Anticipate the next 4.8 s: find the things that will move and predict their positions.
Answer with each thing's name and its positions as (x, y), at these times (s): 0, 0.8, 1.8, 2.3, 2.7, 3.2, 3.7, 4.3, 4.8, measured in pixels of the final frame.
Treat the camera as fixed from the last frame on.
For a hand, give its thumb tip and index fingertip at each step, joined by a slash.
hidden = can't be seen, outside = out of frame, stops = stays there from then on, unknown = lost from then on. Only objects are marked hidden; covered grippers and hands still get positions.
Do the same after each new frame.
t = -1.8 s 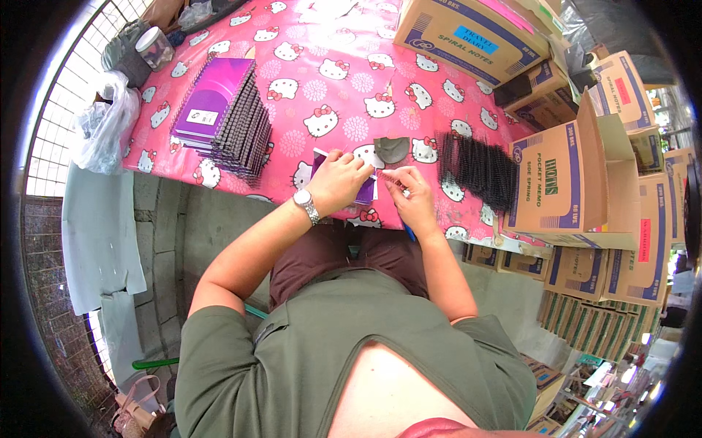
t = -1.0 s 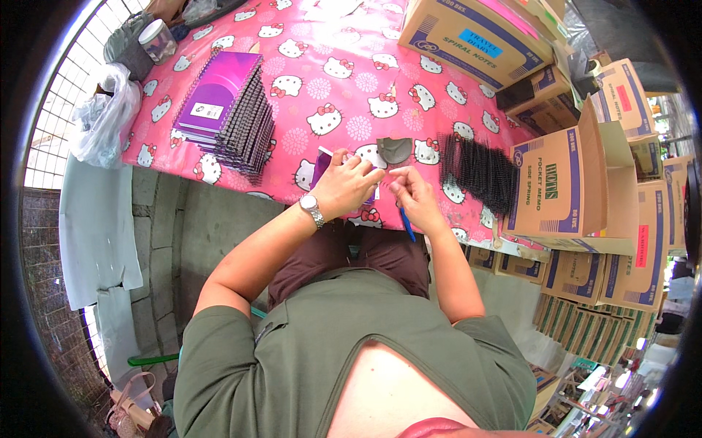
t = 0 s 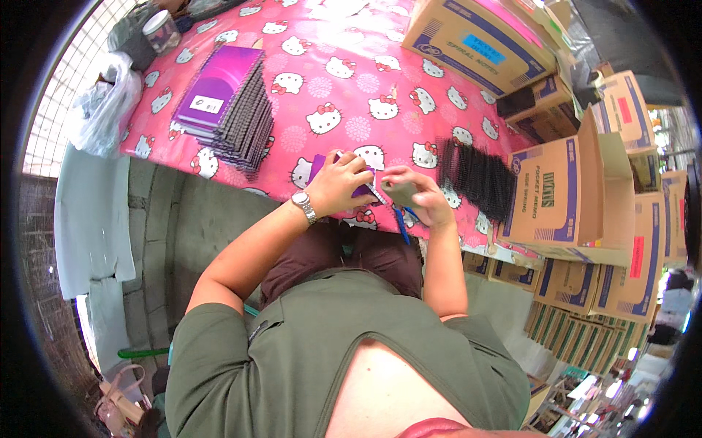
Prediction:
blue-handled pliers: (401, 218) (401, 218) (401, 218) (373, 213) (308, 191) (369, 210) (64, 353) (392, 196) (398, 220)
gray rubber pad: (399, 192) (373, 170) (391, 147) (391, 156) stops
purple notebook: (356, 184) (359, 187) (361, 181) (352, 170) (356, 162) (308, 91) (381, 113) (207, 65) (220, 78)
black spiral coil: (389, 210) (372, 189) (366, 174) (353, 154) (353, 154) (304, 88) (381, 111) (177, 56) (194, 72)
left hand: (369, 199)/(369, 177) (353, 181)/(357, 167) (352, 169)/(348, 155) (331, 160)/(325, 151) (324, 165)/(323, 155) (281, 116)/(274, 105) (343, 142)/(347, 125) (178, 80)/(171, 71) (189, 92)/(182, 85)
right hand: (408, 203)/(389, 182) (388, 182)/(368, 163) (383, 153)/(391, 133) (378, 215)/(390, 194) (336, 190)/(344, 166) (382, 201)/(387, 185) (361, 181)/(374, 147) (401, 188)/(405, 176) (441, 160)/(450, 155)

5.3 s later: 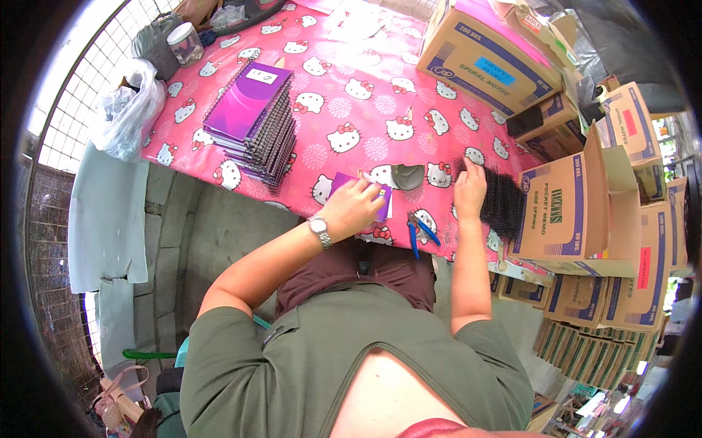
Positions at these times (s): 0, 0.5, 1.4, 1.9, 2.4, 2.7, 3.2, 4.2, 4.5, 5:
blue-handled pliers: (416, 229) (416, 229) (416, 229) (416, 229) (416, 229) (416, 229) (416, 229) (416, 229) (416, 229) (368, 210)
gray rubber pad: (408, 176) (408, 176) (408, 176) (401, 185) (405, 205) (403, 200) (390, 188) (382, 178) (411, 173) (408, 172)
purple notebook: (362, 196) (368, 197) (369, 198) (369, 197) (372, 202) (372, 202) (374, 202) (374, 201) (375, 188) (374, 186)
black spiral coil: (458, 175) (404, 201) (404, 197) (401, 207) (399, 217) (398, 218) (384, 200) (379, 195) (376, 177) (375, 170)
left hand: (375, 210)/(379, 200) (372, 197)/(374, 189) (381, 205)/(388, 195) (373, 203)/(373, 189) (382, 214)/(382, 193) (383, 213)/(382, 190) (367, 196)/(368, 179) (371, 196)/(364, 177) (359, 181)/(351, 175) (357, 181)/(350, 171)
right hand: (464, 171)/(466, 159) (401, 204)/(397, 193) (399, 205)/(399, 186) (402, 193)/(397, 184) (410, 219)/(396, 203) (404, 210)/(393, 195) (398, 199)/(384, 182) (389, 187)/(378, 173) (416, 185)/(431, 168) (380, 224)/(392, 201)

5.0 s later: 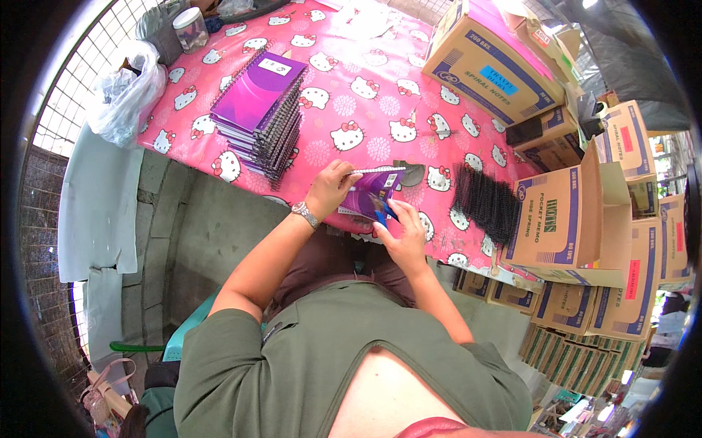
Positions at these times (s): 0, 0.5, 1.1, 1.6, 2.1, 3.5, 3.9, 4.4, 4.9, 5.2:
blue-handled pliers: (383, 212) (372, 201) (415, 217) (442, 217) stops
gray rubber pad: (411, 173) (411, 173) (411, 173) (411, 173) (411, 173) (411, 173) (411, 173) (400, 171) (406, 210) (412, 212)
purple notebook: (373, 185) (374, 179) (385, 145) (261, 89) (254, 84) stops
black spiral coil: (376, 170) (374, 166) (398, 146) hidden hidden hidden hidden hidden hidden hidden
black spiral coil: hidden hidden hidden hidden hidden (403, 212) (404, 208) (405, 220) (407, 233) (407, 235)
left hand: (357, 180)/(350, 169) (349, 179)/(350, 169) (374, 145)/(386, 124) (279, 81)/(278, 48) (288, 108)/(267, 78) (378, 202)/(380, 194) (379, 207)/(387, 197) (379, 213)/(380, 200) (381, 220)/(383, 200) (384, 219)/(385, 196)
right hand: (379, 224)/(392, 201) (363, 210)/(375, 186) (403, 221)/(411, 203) (446, 137)/(455, 131) (449, 134)/(458, 134) (397, 211)/(396, 201) (398, 207)/(397, 196) (395, 178)/(409, 169) (419, 226)/(402, 207) (417, 225)/(402, 205)

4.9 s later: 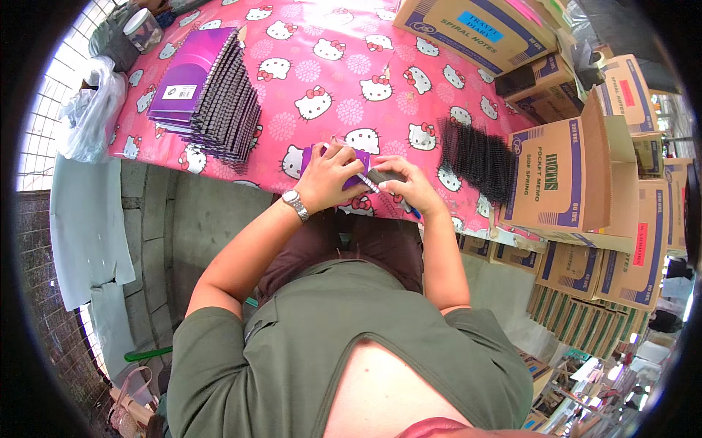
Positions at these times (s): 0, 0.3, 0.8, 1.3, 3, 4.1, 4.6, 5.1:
blue-handled pliers: (412, 210) (412, 210) (412, 210) (412, 210) (315, 183) (401, 211) stops
gray rubber pad: (384, 176) (391, 178) (372, 164) (368, 160) (388, 137) stops
purple notebook: (347, 173) (347, 176) (352, 178) (353, 175) (351, 149) (184, 65) (192, 68) (192, 68)
black spiral coil: (388, 201) (388, 204) (365, 178) (360, 174) (349, 138) (157, 57) (167, 67) hidden
left hand: (361, 189)/(360, 166) (363, 188)/(362, 162) (348, 173)/(347, 154) (342, 169)/(347, 155) (321, 156)/(320, 148) (152, 83)/(142, 80) (186, 94)/(167, 81) (330, 191)/(336, 182)
right hand: (400, 192)/(380, 173) (399, 192)/(380, 171) (388, 175)/(368, 158) (374, 171)/(356, 153) (336, 190)/(344, 160) (434, 150)/(444, 143) (463, 143)/(467, 140) (400, 161)/(399, 153)

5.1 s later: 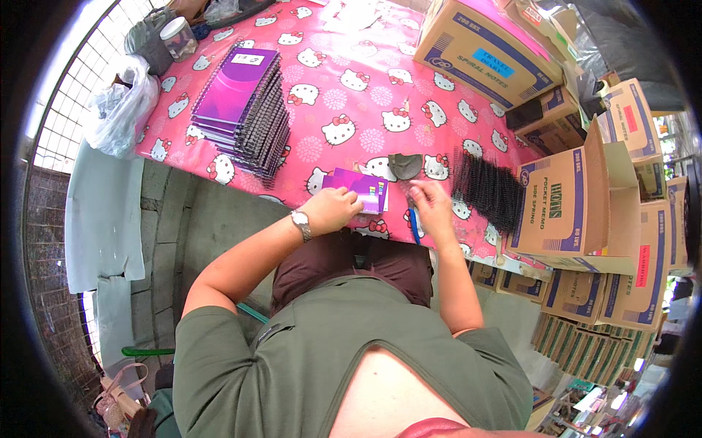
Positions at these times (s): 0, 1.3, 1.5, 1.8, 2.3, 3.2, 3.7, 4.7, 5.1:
gray rubber pad: (405, 165) (405, 165) (405, 165) (399, 163) (401, 204) (388, 183) (383, 181) (357, 169) (387, 170)
purple notebook: (358, 191) (360, 191) (360, 190) (359, 190) (359, 191) (364, 194) (366, 193) (362, 189) (360, 175)
black spiral coil: (410, 195) (395, 195) (395, 194) (395, 202) (394, 215) (375, 196) (370, 191) (364, 184) (358, 161)
left hand: (348, 213)/(354, 205) (366, 199)/(370, 186) (369, 203)/(375, 190) (368, 204)/(370, 193) (370, 204)/(368, 190) (363, 195)/(362, 177) (356, 189)/(359, 174) (351, 183)/(338, 161) (340, 174)/(335, 169)
right hand: (414, 188)/(414, 181) (387, 207)/(383, 189) (385, 205)/(387, 187) (397, 165)/(407, 155) (402, 212)/(393, 197) (395, 198)/(381, 183) (393, 189)/(380, 173) (367, 174)/(373, 166) (415, 213)/(430, 195)

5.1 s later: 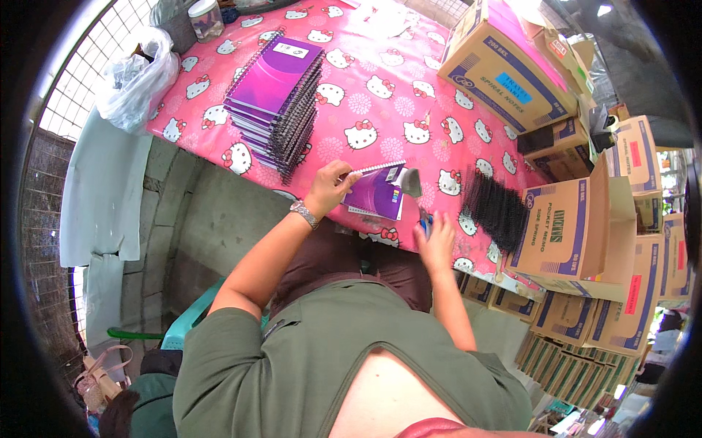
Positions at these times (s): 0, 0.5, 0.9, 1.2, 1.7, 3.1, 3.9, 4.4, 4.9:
blue-handled pliers: (424, 222) (376, 206) (433, 226) (447, 239) (461, 229) stops
gray rubber pad: (410, 182) (410, 182) (410, 182) (410, 182) (410, 182) (410, 182) (400, 176) (413, 171) (418, 210)
purple notebook: (375, 182) (377, 178) (383, 145) (267, 58) (262, 76) stops
black spiral coil: (377, 168) (378, 168) (404, 147) hidden hidden hidden hidden hidden hidden
left hand: (358, 178)/(353, 173) (352, 178)/(355, 170) (370, 146)/(382, 129) (308, 21)/(318, 11) (270, 73)/(273, 51) (386, 207)/(377, 194) (388, 210)/(391, 201) (385, 213)/(388, 199) (385, 216)/(388, 199)
right hand: (423, 224)/(440, 209) (362, 208)/(374, 184) (411, 226)/(418, 210) (431, 225)/(439, 212) (466, 187)/(474, 185) (400, 217)/(400, 204) (409, 191)/(397, 175) (410, 189)/(407, 172) (411, 226)/(403, 205)

